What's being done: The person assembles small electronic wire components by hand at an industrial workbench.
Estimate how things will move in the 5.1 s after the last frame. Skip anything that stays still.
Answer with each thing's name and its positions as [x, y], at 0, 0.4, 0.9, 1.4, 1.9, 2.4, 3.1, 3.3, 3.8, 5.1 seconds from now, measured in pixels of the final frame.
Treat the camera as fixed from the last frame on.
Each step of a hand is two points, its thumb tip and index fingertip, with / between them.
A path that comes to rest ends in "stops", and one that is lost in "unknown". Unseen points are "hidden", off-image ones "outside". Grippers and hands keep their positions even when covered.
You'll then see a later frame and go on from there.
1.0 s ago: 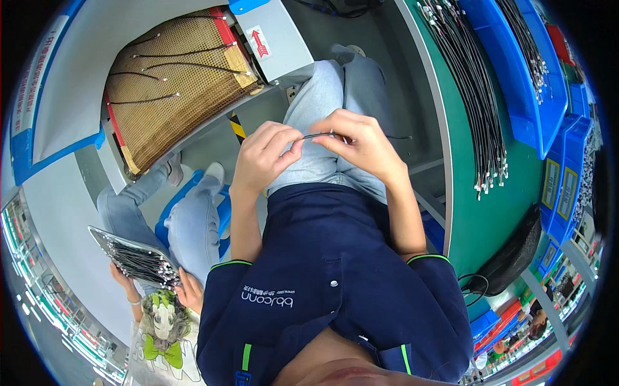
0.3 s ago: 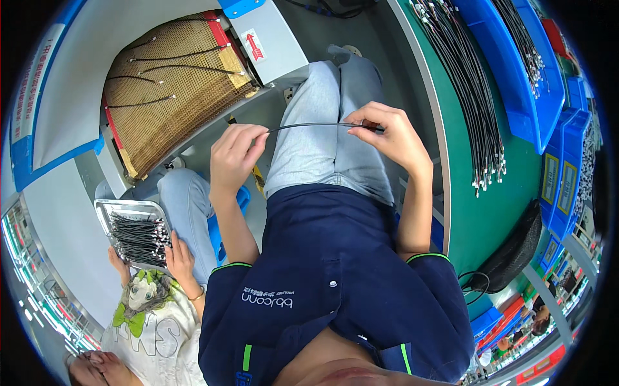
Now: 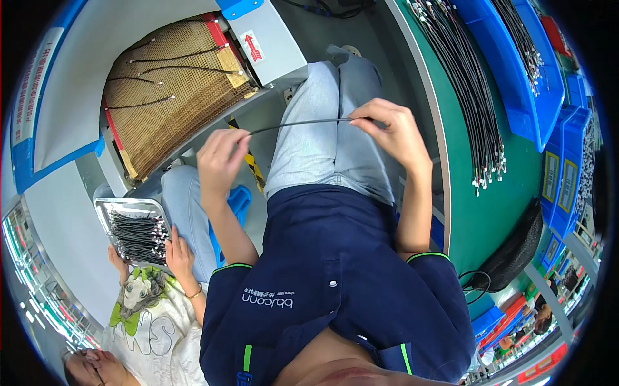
black cable with metal end connectors: [300, 123] [284, 116] [280, 122] [274, 126] [195, 100] [189, 84] stops
black cable with metal end connectors: hidden hidden hidden hidden hidden hidden [516, 82] [351, 73] [322, 128] [323, 133]
left hand: [247, 140]/[245, 136] [206, 147]/[203, 143] [205, 152]/[200, 147] [197, 150]/[193, 146] [148, 113]/[146, 111] [144, 107]/[137, 97] [214, 118]/[209, 104] [226, 116]/[209, 94] [291, 133]/[296, 127] [304, 142]/[302, 132]
right hand: [355, 124]/[354, 116] [366, 111]/[369, 106] [364, 114]/[367, 111] [358, 125]/[360, 121] [258, 101]/[261, 94] [421, 62]/[428, 50] [517, 110]/[519, 112] [425, 113]/[430, 105] [324, 130]/[321, 124] [319, 138]/[318, 131]

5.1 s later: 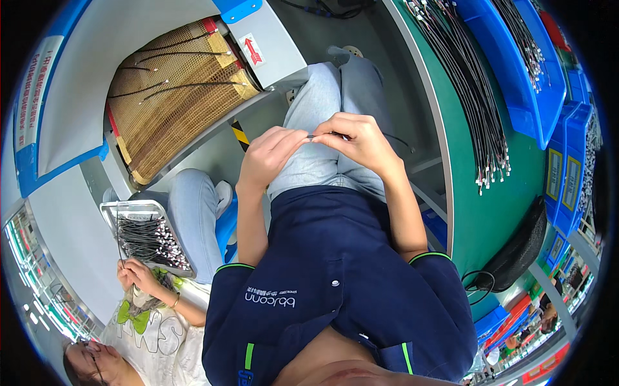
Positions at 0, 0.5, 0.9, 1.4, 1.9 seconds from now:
black cable with metal end connectors: [324, 134] [321, 131] [320, 132] [306, 117] [290, 114]
left hand: [306, 143]/[304, 134] [300, 140]/[301, 136] [300, 137]/[300, 132] [253, 136]/[251, 132] [217, 144]/[214, 140]
right hand: [321, 139]/[319, 133] [322, 136]/[324, 130] [324, 136]/[326, 129] [358, 119]/[357, 112] [369, 114]/[371, 108]

